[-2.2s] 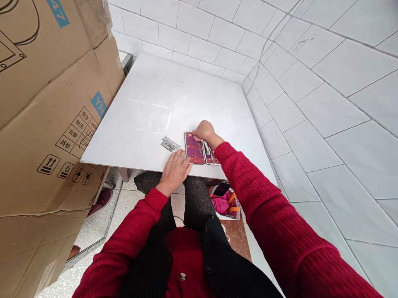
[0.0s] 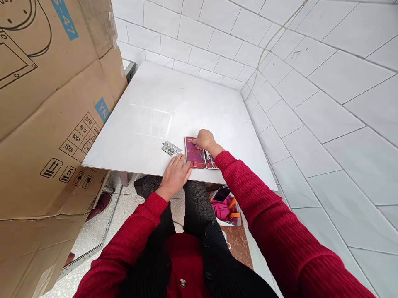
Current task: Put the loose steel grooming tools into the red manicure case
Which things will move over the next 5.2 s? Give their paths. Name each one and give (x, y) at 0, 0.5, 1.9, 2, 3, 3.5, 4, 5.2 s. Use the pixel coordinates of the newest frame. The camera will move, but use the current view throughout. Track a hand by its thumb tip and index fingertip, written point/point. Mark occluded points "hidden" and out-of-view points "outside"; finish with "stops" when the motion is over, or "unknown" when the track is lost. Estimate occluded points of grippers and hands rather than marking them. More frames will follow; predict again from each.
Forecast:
red manicure case: (200, 154) (200, 154) (204, 152) (205, 152) (209, 150) stops
steel cuticle nippers: hidden hidden (207, 150) (209, 145) (225, 140) hidden hidden hidden
right hand: (194, 142)/(195, 147) (196, 145)/(197, 149) (202, 137)/(199, 138) (210, 138)/(206, 139) (230, 142)/(225, 141) (215, 141)/(217, 140) (214, 140)/(211, 136) (219, 144)/(218, 147)

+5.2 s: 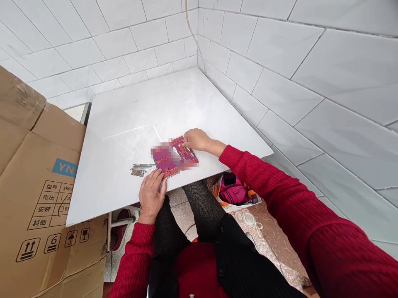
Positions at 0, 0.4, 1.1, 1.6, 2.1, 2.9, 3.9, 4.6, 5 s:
small steel nail clipper: (185, 148) (192, 146) (205, 141) (203, 141) (203, 141) (203, 141) hidden hidden hidden
small steel scissors: hidden hidden hidden (186, 156) (184, 153) (202, 158) (204, 152) stops
right hand: (185, 142)/(187, 145) (174, 159)/(179, 154) (208, 145)/(211, 146) (190, 160)/(192, 162) (192, 161)/(190, 161) (209, 160)/(209, 162) (188, 146)/(187, 148) (184, 145)/(184, 144) (183, 144)/(184, 143)

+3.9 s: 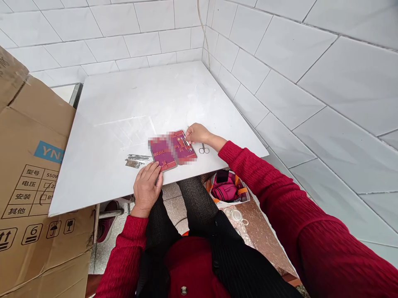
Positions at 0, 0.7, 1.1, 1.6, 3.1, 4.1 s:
left hand: (161, 174)/(163, 168) (161, 174)/(163, 168) (161, 174)/(162, 168) (192, 170)/(192, 161) (182, 165)/(190, 160) (182, 165)/(190, 160)
right hand: (188, 141)/(187, 143) (183, 139)/(184, 138) (182, 138)/(184, 137) stops

